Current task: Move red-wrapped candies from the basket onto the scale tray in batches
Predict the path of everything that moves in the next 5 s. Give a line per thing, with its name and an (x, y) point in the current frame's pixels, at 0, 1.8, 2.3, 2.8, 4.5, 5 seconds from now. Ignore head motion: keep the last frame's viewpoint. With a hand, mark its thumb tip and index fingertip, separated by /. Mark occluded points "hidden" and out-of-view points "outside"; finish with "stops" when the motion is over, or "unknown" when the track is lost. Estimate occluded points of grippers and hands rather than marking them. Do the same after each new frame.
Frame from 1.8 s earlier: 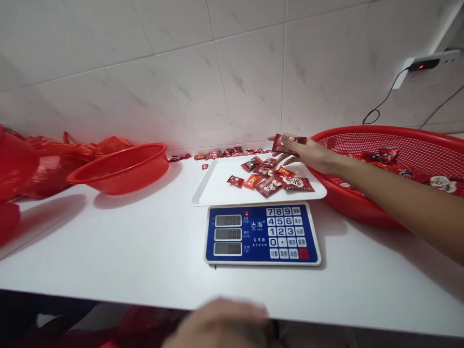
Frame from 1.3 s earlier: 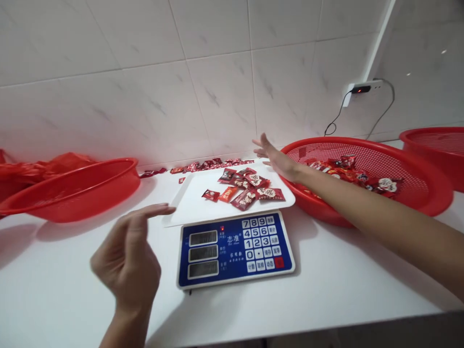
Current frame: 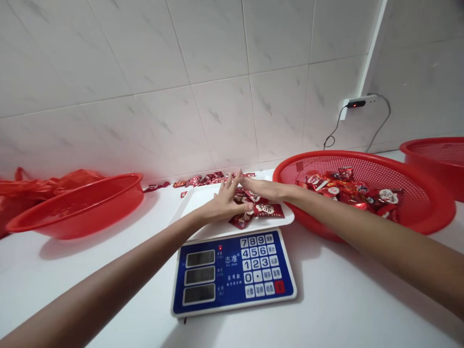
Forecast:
bunch of red-wrapped candies: (254, 206) (213, 186) hidden hidden hidden hidden
red candy with white lettering: hidden hidden hidden (311, 155) (227, 186) (216, 182)
left hand: (259, 206)/(242, 172) (227, 190)/(220, 182) unknown

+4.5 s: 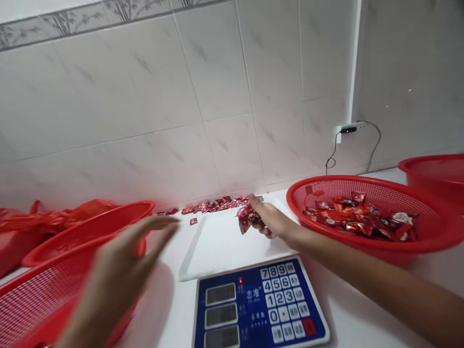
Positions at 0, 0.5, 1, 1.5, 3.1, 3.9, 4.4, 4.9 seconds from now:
red candy with white lettering: (248, 217) (238, 213) (234, 195) (233, 203) (245, 237) stops
red candy with gold print: hidden hidden hidden hidden (338, 199) (248, 214) (249, 213) (246, 218)
left hand: (178, 232)/(178, 225) (242, 218)/(243, 218) (222, 202)/(229, 200) (221, 210)/(225, 213) unknown
right hand: (239, 194)/(249, 222) (235, 205)/(241, 217) (244, 182)/(236, 200) (236, 211)/(233, 195) (342, 210)/(335, 212) (248, 211)/(252, 219) (251, 214)/(246, 202) (256, 220)/(244, 204)

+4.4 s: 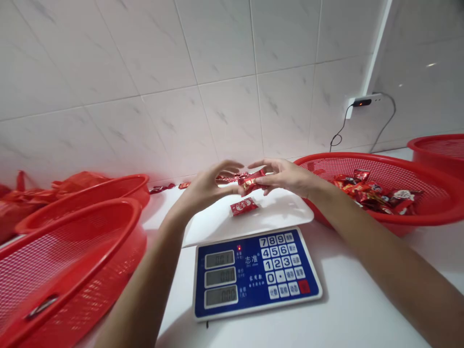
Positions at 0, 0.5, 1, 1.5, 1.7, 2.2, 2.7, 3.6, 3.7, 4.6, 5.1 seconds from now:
red candy with gold print: (249, 181) (245, 186) (232, 193) (231, 200) stops
small red candy packet: hidden hidden hidden hidden hidden (291, 154) (231, 186) (231, 175) (240, 176) (248, 196) hidden
orange-red candy with yellow lettering: hidden hidden hidden hidden hidden hidden (242, 159) (257, 161) (257, 161) (244, 169) (242, 175)
maroon candy with white label: hidden hidden hidden hidden hidden (310, 128) (255, 156) (267, 156) (266, 156) (258, 161) (252, 171)
gold and pink candy packet: hidden hidden hidden hidden hidden (300, 152) (246, 180) (260, 176) (260, 177) (256, 182) (249, 195)
maroon candy with white label: hidden hidden hidden hidden hidden (326, 126) (270, 157) (281, 158) (280, 158) (274, 161) (267, 170)
left hand: (248, 187)/(246, 176) (248, 193)/(241, 196) (230, 193)/(222, 202) (211, 165)/(207, 172) (212, 164)/(210, 171) (230, 165)/(228, 175) (245, 176)/(248, 182) (250, 175)/(247, 174) (250, 182)/(240, 170) (255, 175)/(250, 177) (247, 175)/(241, 178)
right hand: (251, 182)/(245, 171) (256, 188)/(243, 173) (322, 188)/(306, 180) (353, 212)/(319, 208) (340, 203)/(322, 199) (293, 144)/(297, 136) (242, 169)/(247, 161) (257, 168)/(257, 161) (256, 170)/(256, 162) (246, 177)/(249, 165) (244, 189)/(241, 175)

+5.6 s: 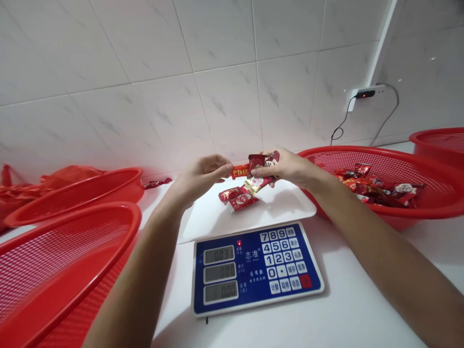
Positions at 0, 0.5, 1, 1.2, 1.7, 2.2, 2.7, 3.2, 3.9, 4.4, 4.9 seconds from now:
orange-red candy with yellow lettering: (241, 171) (237, 175) (225, 209) (227, 217) stops
maroon candy with white label: (257, 162) (263, 154) (254, 162) (252, 165) (243, 168) (242, 170) (212, 197) (219, 208) stops
gold and pink candy packet: (257, 183) (257, 174) (257, 183) (255, 185) (253, 188) (254, 186) (250, 175) (242, 174) (244, 178) (245, 184) (248, 184)
maroon candy with white label: (271, 160) (277, 155) (269, 162) (265, 166) (264, 166) (265, 166) (266, 164) (266, 159) (268, 161) (273, 162) (257, 159)
left hand: (237, 167)/(234, 171) (234, 175)/(233, 176) (218, 203)/(219, 210) (229, 188)/(227, 186) (246, 168)/(236, 171) (245, 172)/(241, 169) (208, 191)/(210, 193) (247, 179)/(239, 182) (246, 181)/(238, 188) (239, 181)/(232, 184) (254, 164)/(255, 171)
right hand: (248, 176)/(250, 170) (254, 166)/(253, 158) (248, 174)/(245, 163) (246, 177)/(242, 166) (245, 181)/(242, 178) (246, 178)/(242, 175) (253, 182)/(243, 167) (250, 180)/(238, 160) (248, 182)/(238, 165) (260, 159)/(253, 154) (250, 138)/(229, 142)

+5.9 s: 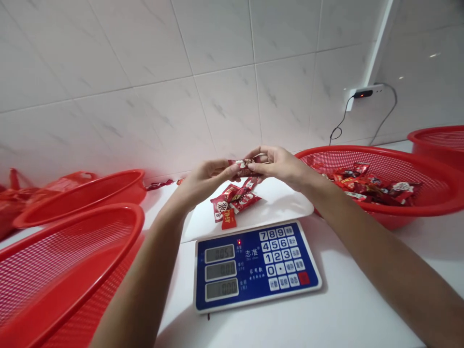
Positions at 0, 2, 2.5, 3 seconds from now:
maroon candy with white label: (245, 166) (242, 191) (242, 191) hidden
right hand: (244, 167)/(244, 162) (336, 196)/(336, 202) unknown

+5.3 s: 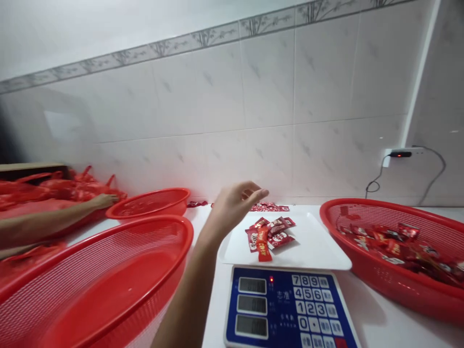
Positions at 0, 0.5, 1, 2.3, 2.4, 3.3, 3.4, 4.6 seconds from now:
pile of assorted red candies: (269, 236) (269, 236) (270, 235) (279, 233) (278, 231) (247, 244) (247, 243) (166, 282)
left hand: (267, 192)/(263, 200) (269, 198)/(267, 207) (282, 247)/(270, 209) (294, 242)/(288, 232) (291, 241)/(287, 232) (254, 257)/(255, 241) (254, 257)/(254, 242) (240, 277)/(244, 284)

